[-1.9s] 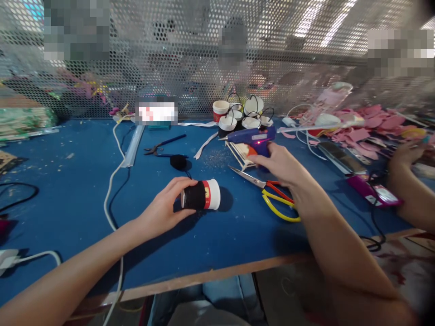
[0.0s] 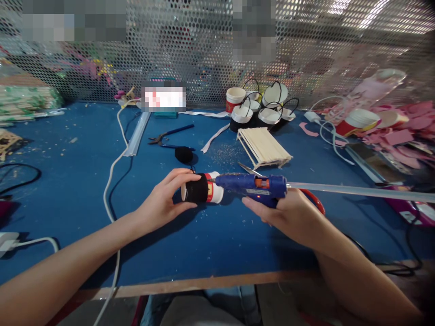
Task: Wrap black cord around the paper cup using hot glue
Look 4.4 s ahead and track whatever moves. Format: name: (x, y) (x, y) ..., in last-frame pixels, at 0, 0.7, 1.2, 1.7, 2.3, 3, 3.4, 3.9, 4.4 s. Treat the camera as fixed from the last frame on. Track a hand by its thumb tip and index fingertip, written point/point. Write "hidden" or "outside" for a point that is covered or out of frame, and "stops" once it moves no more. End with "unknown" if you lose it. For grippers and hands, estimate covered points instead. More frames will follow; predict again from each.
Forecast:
blue hot glue gun: (256, 186) (253, 191) (256, 186) (253, 183) (254, 190) (256, 188) (253, 184) (260, 159) (261, 135)
right hand: (244, 199)/(255, 207) (245, 206)/(260, 214) (246, 200)/(253, 201) (245, 194)/(245, 195) (246, 206)/(265, 218) (246, 204)/(262, 214) (244, 196)/(247, 195) (252, 170)/(255, 171) (263, 138)/(271, 148)

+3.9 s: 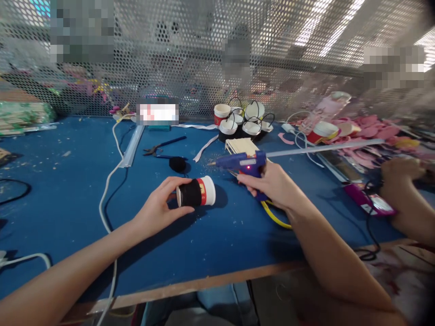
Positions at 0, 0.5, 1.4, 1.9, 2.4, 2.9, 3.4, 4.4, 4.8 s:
paper cup wrapped in black cord: (196, 193) (197, 192) (207, 211) (209, 214) (208, 210) (205, 209) (207, 210) (204, 205) (203, 208)
blue hot glue gun: (243, 165) (245, 145) (252, 153) stops
left hand: (193, 208)/(193, 183) (193, 207)/(189, 180) (196, 225)/(204, 200) (196, 228)/(208, 209) (196, 225)/(204, 198) (197, 222)/(200, 192) (199, 226)/(204, 196) (199, 226)/(199, 191) (199, 221)/(198, 196)
right hand: (238, 175)/(242, 176) (248, 147)/(255, 156) (201, 186)/(199, 189) (202, 186)/(192, 201) (204, 186)/(204, 187) (211, 172)/(216, 176) (205, 179)/(210, 184) (203, 180)/(209, 188) (201, 185)/(205, 190)

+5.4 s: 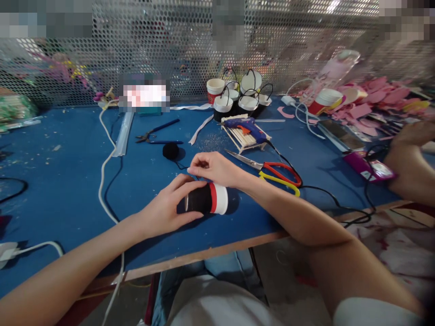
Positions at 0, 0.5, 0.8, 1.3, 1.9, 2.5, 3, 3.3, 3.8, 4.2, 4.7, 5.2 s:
paper cup wrapped in black cord: (207, 198) (197, 183) (195, 180) (190, 173) (191, 173) (189, 171) (189, 173) (191, 174) (194, 177) (195, 179) (193, 177) (190, 175)
blue hot glue gun: (249, 128) (242, 126) (246, 116) (235, 149) (234, 163) (233, 168) (235, 169) (238, 164) (238, 163) (237, 162) (238, 165) (235, 169)
left hand: (201, 212)/(206, 184) (192, 196)/(192, 170) (191, 194)/(189, 169) (184, 185)/(186, 166) (184, 184)/(188, 166) (188, 184)/(183, 162) (188, 187)/(186, 164) (188, 188)/(189, 167) (187, 188)/(192, 172) (186, 189)/(193, 175) (189, 190)/(189, 167) (188, 184)/(183, 166)
right hand: (188, 169)/(195, 174) (251, 133)/(251, 132) (252, 131)/(256, 119) (226, 163)/(229, 165) (231, 175)/(225, 176) (231, 175)/(226, 181) (239, 178)/(228, 185) (243, 175)/(228, 181) (234, 172)/(229, 177) (233, 174)/(231, 174) (239, 176)/(231, 179) (234, 176)/(231, 182)

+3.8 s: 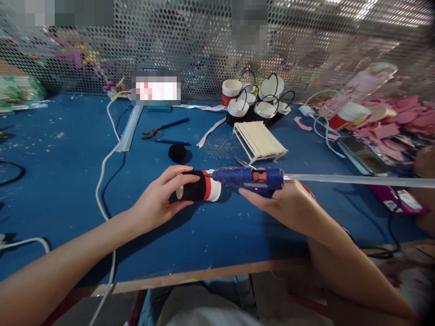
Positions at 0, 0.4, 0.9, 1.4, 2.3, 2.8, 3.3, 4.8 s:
paper cup wrapped in black cord: (200, 186) (201, 188) (198, 186) (196, 183) (197, 181) (198, 184) (204, 191) (208, 204)
blue hot glue gun: (254, 178) (252, 176) (252, 180) (250, 187) (253, 157) (258, 129) (267, 140) (267, 140)
left hand: (190, 197)/(198, 181) (190, 198)/(199, 183) (193, 200)/(196, 174) (193, 193)/(189, 171) (192, 196)/(191, 169) (193, 199)/(193, 173) (196, 207)/(201, 182) (199, 217)/(204, 186)
right hand: (248, 188)/(239, 191) (245, 189)/(241, 187) (252, 192)/(240, 193) (247, 194)/(241, 198) (244, 171)/(248, 170) (258, 131)/(266, 140) (214, 153)/(212, 168) (211, 162)/(217, 167)

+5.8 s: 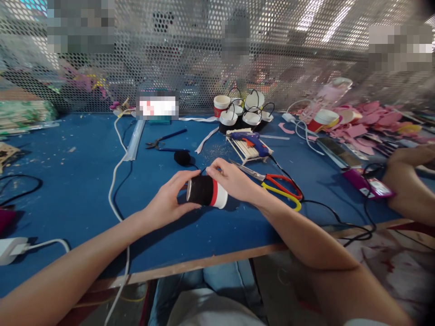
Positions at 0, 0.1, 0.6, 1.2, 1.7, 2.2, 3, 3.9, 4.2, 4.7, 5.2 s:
paper cup wrapped in black cord: (207, 192) (206, 192) (204, 193) (210, 204) (205, 197) (201, 187) (197, 181) (197, 180) (196, 180) (196, 180) (199, 184)
blue hot glue gun: (250, 141) (250, 141) (250, 141) (250, 141) (250, 137) (249, 135) (239, 169) (239, 178) stops
left hand: (200, 203)/(202, 174) (201, 206)/(201, 174) (201, 204)/(199, 179) (203, 215)/(212, 186) (200, 209)/(206, 185) (197, 201)/(200, 177) (189, 192)/(195, 174) (194, 194)/(193, 171) (196, 194)/(192, 170) (195, 195)/(191, 171) (195, 197)/(197, 176)
right hand: (207, 168)/(213, 176) (206, 169)/(212, 176) (206, 170)/(210, 176) (198, 175)/(204, 179) (232, 138)/(233, 145) (256, 145)/(258, 140) (231, 181)/(240, 187) (248, 186)/(229, 190) (238, 190)/(230, 192) (236, 187)/(233, 191) unknown

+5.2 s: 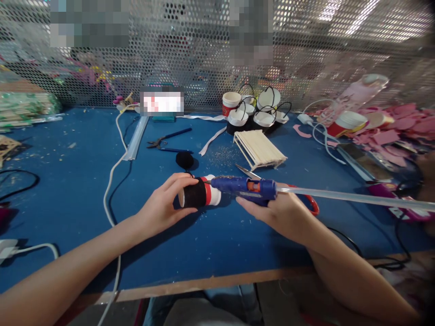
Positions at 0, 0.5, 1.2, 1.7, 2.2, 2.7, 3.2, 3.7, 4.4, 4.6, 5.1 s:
paper cup wrapped in black cord: (200, 193) (199, 191) (198, 190) (203, 198) (197, 188) (199, 191) (202, 194) (195, 185) (201, 194) (202, 196) (209, 209)
blue hot glue gun: (248, 191) (248, 189) (248, 193) (246, 187) (248, 194) (250, 189) (247, 184) (249, 188) (266, 135) (258, 139) (268, 151)
left hand: (195, 207)/(199, 183) (196, 207)/(197, 180) (197, 206)/(193, 179) (197, 210)/(201, 189) (197, 201)/(191, 178) (196, 206)/(198, 181) (194, 206)/(202, 189) (194, 201)/(194, 177) (198, 210)/(197, 182) (199, 211)/(199, 184) (200, 221)/(208, 197)

